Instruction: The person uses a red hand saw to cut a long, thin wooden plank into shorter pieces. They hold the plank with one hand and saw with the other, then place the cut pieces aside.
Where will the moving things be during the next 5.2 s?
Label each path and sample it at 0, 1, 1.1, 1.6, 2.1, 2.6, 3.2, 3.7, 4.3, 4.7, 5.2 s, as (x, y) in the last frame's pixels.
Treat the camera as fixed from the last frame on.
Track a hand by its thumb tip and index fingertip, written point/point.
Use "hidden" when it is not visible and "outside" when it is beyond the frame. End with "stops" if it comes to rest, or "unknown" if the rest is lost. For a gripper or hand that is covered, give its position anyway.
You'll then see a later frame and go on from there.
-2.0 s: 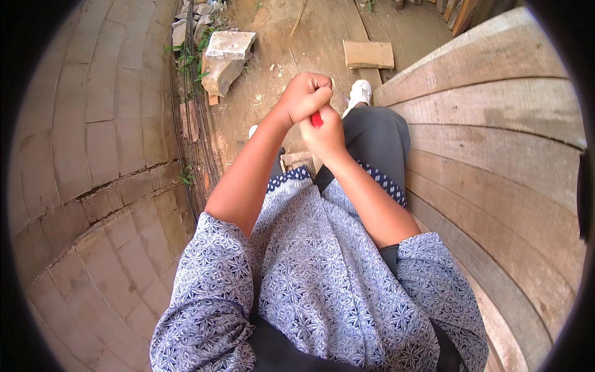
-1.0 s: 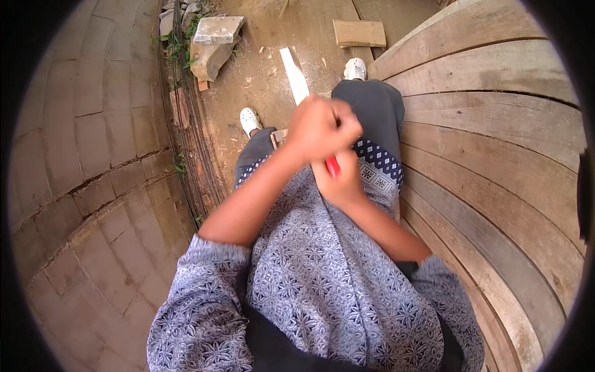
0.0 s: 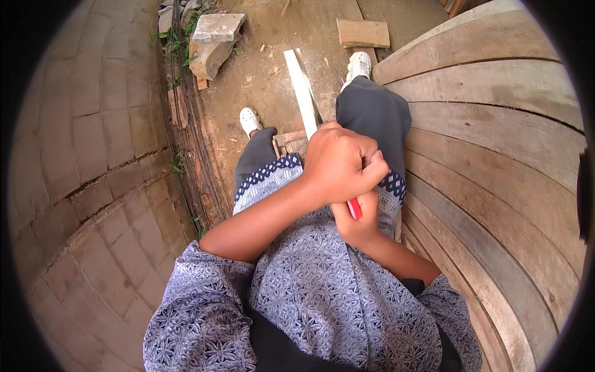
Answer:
red-handled hand saw: (354, 208) (324, 113) (307, 70) (358, 214) (312, 73) (354, 191) (321, 120) (334, 118) (294, 40) (297, 33) (280, 38)
long thin pale wooden plank: (304, 98) (304, 98) (304, 98) (304, 98) (304, 98) (304, 98) (304, 98) (304, 98) (304, 98) (304, 98) (278, 87)
left hand: (373, 158)/(361, 164) (339, 73)/(331, 85) (323, 37)/(316, 51) (381, 164)/(364, 169) (327, 40)/(318, 51) (371, 143)/(355, 149) (337, 79)/(329, 89) (343, 73)/(332, 86) (265, 108)/(271, 107) (303, 160)/(303, 152) (311, 149)/(302, 135)
right hand: (330, 193)/(331, 180) (306, 105)/(308, 98) (291, 67)/(294, 63) (334, 199)/(336, 189) (299, 72)/(299, 68) (330, 180)/(332, 174) (304, 114)/(307, 104) (312, 115)/(313, 109) (268, 11)/(269, 16) (279, 1)/(277, 8) (275, 53)/(283, 55)

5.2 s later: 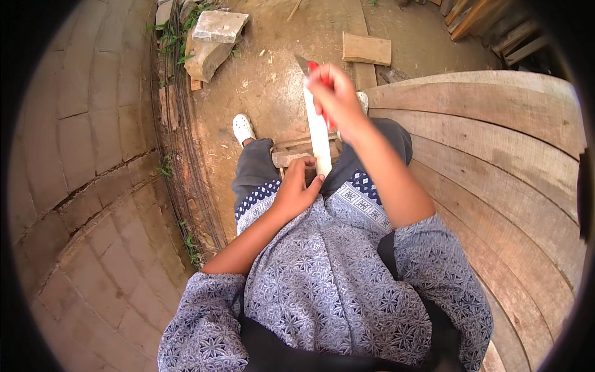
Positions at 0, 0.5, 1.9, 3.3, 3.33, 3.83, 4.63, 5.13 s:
red-handled hand saw: (311, 68) (323, 89) (317, 76) (344, 172) (344, 178) (321, 73) (349, 148) (335, 115)
long thin pale wooden plank: (319, 135) (356, 162) (356, 162) (356, 162) (356, 162) (356, 162) (319, 118) (331, 116)
left hand: (321, 177)/(312, 161) (312, 156)/(305, 143) (329, 101)/(305, 82) (369, 239)/(346, 206) (370, 241)/(348, 206) (351, 97)/(329, 93) (329, 158)/(320, 147) (345, 149)/(340, 140)
right hand: (305, 84)/(311, 86) (312, 112)/(312, 104) (309, 95)/(319, 70) (340, 209)/(353, 171) (340, 210)/(354, 172) (312, 88)/(320, 64) (353, 212)/(369, 171) (364, 177)/(381, 141)

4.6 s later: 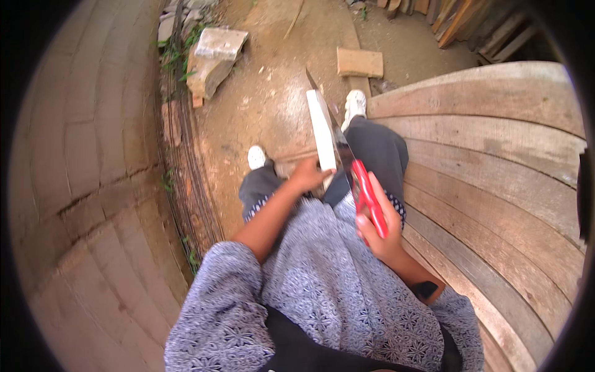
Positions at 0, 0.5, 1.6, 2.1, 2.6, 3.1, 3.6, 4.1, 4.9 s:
red-handled hand saw: (351, 156) (339, 126) (330, 81) (345, 113) (323, 67) (338, 109) (324, 59) (340, 128) (328, 50)
long thin pale wooden plank: (322, 132) (330, 129) (328, 93) stops
left hand: (331, 171)/(323, 160) (346, 161)/(341, 154) (360, 112)/(323, 80) (367, 159)/(335, 136) (341, 100)/(314, 86) (361, 155)/(334, 134) (350, 97)/(322, 85) (365, 179)/(341, 155) (355, 77)/(327, 68)
right hand: (358, 216)/(371, 177) (368, 179)/(381, 148) (326, 96)/(337, 69) (339, 141)/(350, 108) (315, 88)/(329, 62) (334, 136)/(346, 104) (321, 82)/(331, 58) (339, 155)/(349, 122) (326, 66)/(330, 47)

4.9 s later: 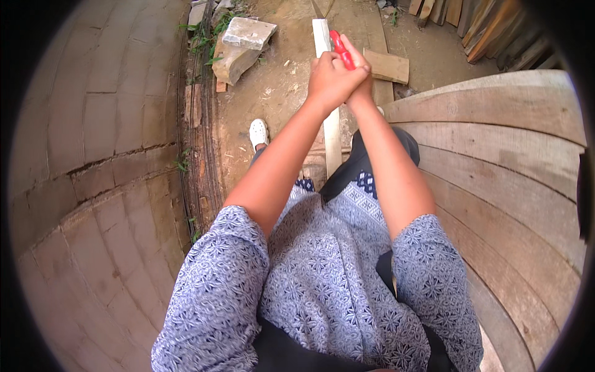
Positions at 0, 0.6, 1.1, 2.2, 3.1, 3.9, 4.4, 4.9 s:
red-handled hand saw: (338, 43) (336, 74) (337, 71) (350, 121) (352, 111) (334, 51) (358, 116) (338, 34)
left hand: (364, 71)/(337, 61) (367, 130)/(335, 103) (367, 123)/(335, 100) (373, 189)/(347, 156) (378, 179)/(349, 146) (362, 85)/(335, 70) (389, 190)/(359, 155) (374, 57)/(351, 53)
right hand: (335, 58)/(341, 40) (332, 104)/(344, 75) (333, 95)/(344, 72) (346, 155)/(358, 123) (349, 142)/(361, 112) (328, 63)/(339, 43) (360, 157)/(369, 121) (335, 43)/(342, 28)

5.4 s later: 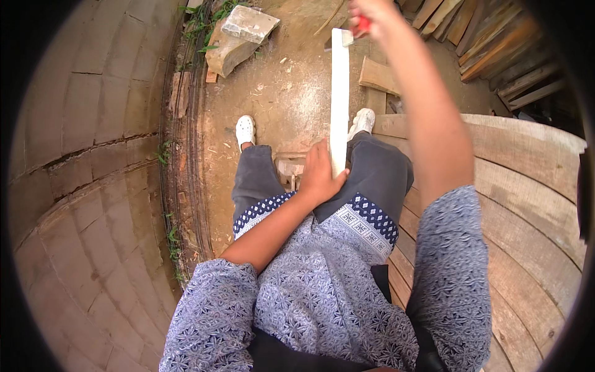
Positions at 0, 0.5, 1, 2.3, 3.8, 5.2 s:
red-handled hand saw: (362, 26) (354, 16) (351, 26) (400, 81) (382, 129) (382, 80)
long thin pale wooden plank: (339, 107) (350, 112) (352, 119) (326, 103) (351, 107) (348, 99)
left hand: (346, 171)/(323, 138) (344, 202)/(329, 165) (344, 213)/(328, 173) (339, 139)/(321, 128) (355, 131)/(346, 135) (342, 123)/(335, 107)
right hand: outside/(352, 0) outside outside (405, 106)/(404, 99) (403, 176)/(410, 161) (377, 99)/(387, 83)

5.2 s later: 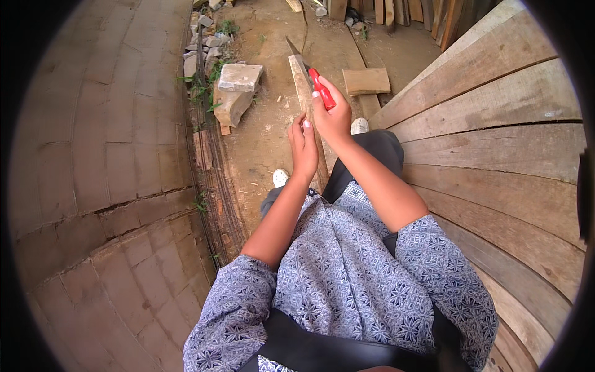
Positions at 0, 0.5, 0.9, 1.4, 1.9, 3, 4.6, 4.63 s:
red-handled hand saw: (314, 78) (312, 100) (325, 137) (322, 126) (323, 110) outside (355, 121) (360, 120)
long thin pale wooden plank: (307, 104) (309, 117) (309, 117) (309, 117) (309, 117) (322, 118) (325, 124) (325, 124)
left hand: (308, 122)/(303, 114) (333, 125)/(309, 111) (350, 178)/(322, 155) (346, 168)/(321, 146) (363, 175)/(335, 140) (333, 183)/(323, 156) (214, 99)/(219, 101) (217, 97)/(223, 98)
right hand: (316, 92)/(321, 78) (310, 118)/(316, 99) (325, 164)/(329, 142) (322, 152)/(326, 131) (338, 145)/(338, 127) outside (349, 126)/(358, 126) (352, 126)/(361, 126)

